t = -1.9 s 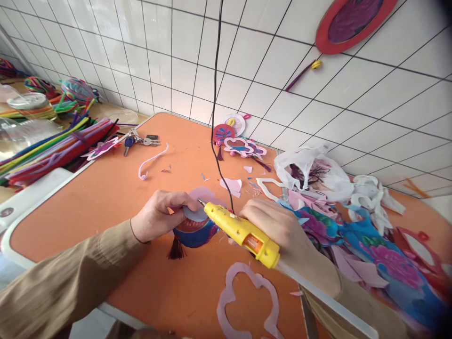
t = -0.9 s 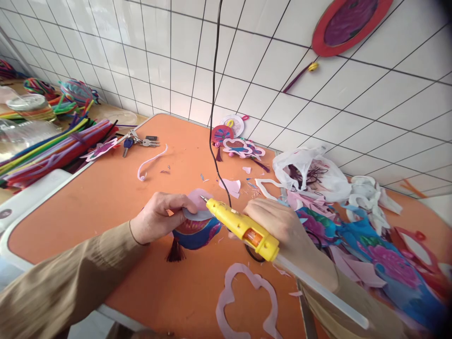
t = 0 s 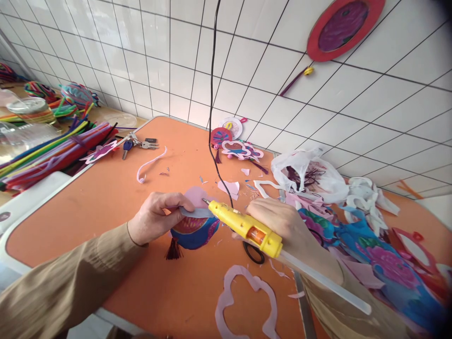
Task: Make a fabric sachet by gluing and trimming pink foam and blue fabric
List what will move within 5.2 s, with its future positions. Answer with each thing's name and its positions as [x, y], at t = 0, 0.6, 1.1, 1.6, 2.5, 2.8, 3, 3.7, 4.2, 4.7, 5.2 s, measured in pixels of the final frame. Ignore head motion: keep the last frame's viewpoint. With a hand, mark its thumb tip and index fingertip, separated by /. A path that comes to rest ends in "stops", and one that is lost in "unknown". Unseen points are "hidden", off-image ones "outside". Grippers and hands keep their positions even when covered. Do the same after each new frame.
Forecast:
yellow hot glue gun: [244, 227] [257, 208] [213, 188] [206, 187] [209, 185] stops
left hand: [185, 209]/[191, 214] [190, 209]/[190, 214] [196, 217]/[187, 219] [192, 215]/[199, 185] [194, 213]/[195, 178] [195, 212]/[196, 179] [195, 213]/[197, 179] [201, 222]/[202, 194] [199, 210]/[186, 218] [198, 208]/[190, 216] [195, 201]/[190, 209]
right hand: [244, 220]/[259, 233] [241, 212]/[252, 210] [220, 187]/[210, 165] [216, 189]/[196, 171] [203, 209]/[206, 203] [200, 211]/[205, 204] [201, 207]/[210, 208] [203, 204]/[208, 214] [200, 206]/[205, 217] [201, 210]/[205, 217] [203, 210]/[216, 217]

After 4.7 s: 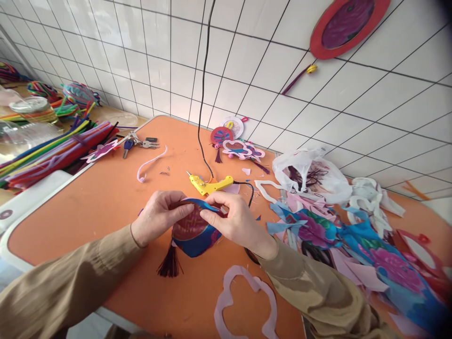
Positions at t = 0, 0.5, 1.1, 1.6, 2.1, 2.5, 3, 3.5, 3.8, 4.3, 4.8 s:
blue fabric sachet with pink foam backing and tassel: [197, 229] [198, 223] [198, 219] [201, 213] [204, 214] [204, 221] [201, 217] [199, 221] [200, 220] [200, 219] [199, 229]
left hand: [198, 207]/[190, 216] [194, 201]/[190, 209] [193, 200]/[192, 204] [180, 193]/[168, 207] [190, 198]/[188, 199] [198, 207]/[192, 211] [194, 199]/[186, 212] [199, 202]/[191, 211] [198, 200]/[190, 213] [196, 200]/[189, 212] [200, 210]/[196, 221]
right hand: [201, 209]/[204, 217] [202, 210]/[215, 217] [205, 205]/[214, 214] [208, 201]/[223, 212] [209, 201]/[227, 209] [210, 201]/[212, 207] [210, 193]/[211, 201] [205, 203]/[210, 205] [205, 201]/[211, 203] [207, 201]/[211, 201] [203, 208]/[204, 202]

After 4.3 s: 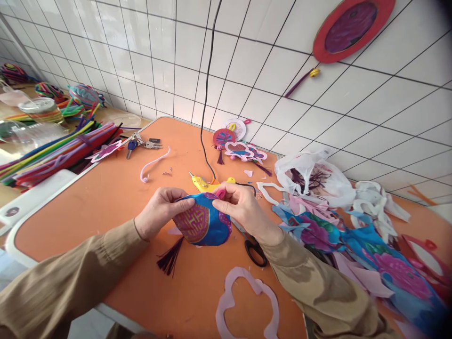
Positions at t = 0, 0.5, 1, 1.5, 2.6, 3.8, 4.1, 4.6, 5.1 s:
blue fabric sachet with pink foam backing and tassel: [203, 219] [202, 229] [207, 228] [207, 227] [209, 215] [205, 228] [206, 226] stops
left hand: [199, 201]/[192, 212] [203, 210]/[199, 221] [205, 211]/[201, 214] [202, 211]/[204, 209] [208, 224]/[212, 215] [206, 209]/[205, 218] [199, 212]/[200, 219] [195, 210]/[190, 220] [196, 209]/[191, 221]
right hand: [210, 201]/[214, 201] [206, 209]/[207, 203] [216, 193]/[218, 208] [216, 200]/[219, 206] [198, 212]/[208, 209] [200, 217]/[202, 224] [201, 213]/[206, 220] stops

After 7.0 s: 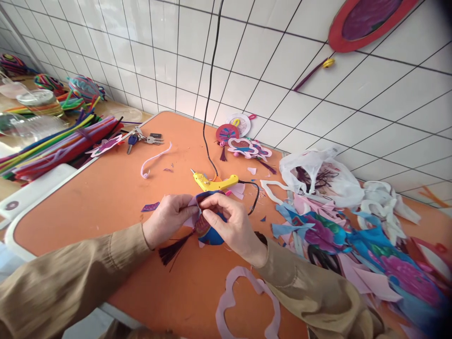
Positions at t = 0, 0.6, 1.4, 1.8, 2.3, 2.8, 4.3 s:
blue fabric sachet with pink foam backing and tassel: [209, 221] [215, 228] [210, 233] [210, 235] [208, 238] [213, 227] [203, 204]
left hand: [202, 208]/[197, 218] [206, 214]/[199, 221] [203, 207]/[190, 219] [204, 208]/[191, 220] [206, 211]/[196, 220] [194, 185]/[193, 215] [200, 201]/[198, 199]
right hand: [205, 210]/[202, 211] [215, 205]/[219, 212] [209, 210]/[214, 218] [210, 211]/[211, 217] [207, 211]/[210, 219] [214, 203]/[227, 213] [209, 202]/[224, 203]

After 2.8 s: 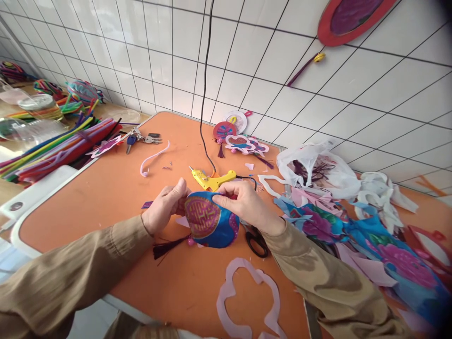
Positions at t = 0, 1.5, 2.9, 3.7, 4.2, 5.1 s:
blue fabric sachet with pink foam backing and tassel: [211, 219] [201, 198] [208, 206] [211, 252] [227, 201] [207, 211]
left hand: [191, 179]/[191, 208] [198, 195]/[197, 193] [193, 185]/[196, 189] [203, 217]/[215, 180] [203, 200]/[203, 228] [213, 214]/[209, 207]
right hand: [212, 197]/[224, 206] [206, 196]/[222, 197] [219, 212]/[219, 215] [215, 221]/[212, 218] [248, 189]/[249, 189] [222, 203]/[229, 209]

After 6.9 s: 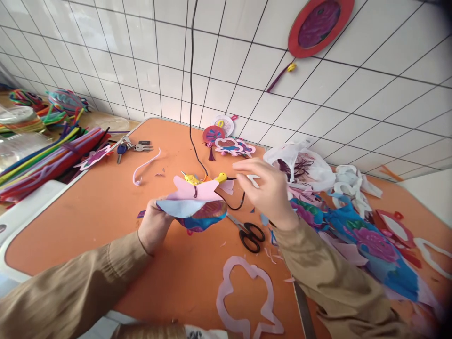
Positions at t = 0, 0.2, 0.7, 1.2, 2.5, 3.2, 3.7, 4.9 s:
yellow hot glue gun: [201, 181] [200, 185] [222, 173] [276, 219] [250, 230] [245, 187] [213, 185] [218, 180]
blue fabric sachet with pink foam backing and tassel: [194, 207] [196, 210] [196, 216] [195, 213] [194, 214] [200, 218] [200, 221] [201, 213]
left hand: [191, 202]/[194, 207] [192, 210]/[192, 209] [192, 216]/[190, 214] [189, 213]/[190, 212] [194, 214]/[196, 208] [194, 217]/[197, 214] [194, 215]/[195, 215] [201, 225]/[201, 223]
right hand: [239, 178]/[229, 173] [222, 190]/[205, 181] [227, 178]/[223, 165] [255, 217]/[247, 207] [253, 220]/[259, 228] [242, 189]/[242, 168] [235, 188]/[216, 174] [210, 207]/[214, 207]

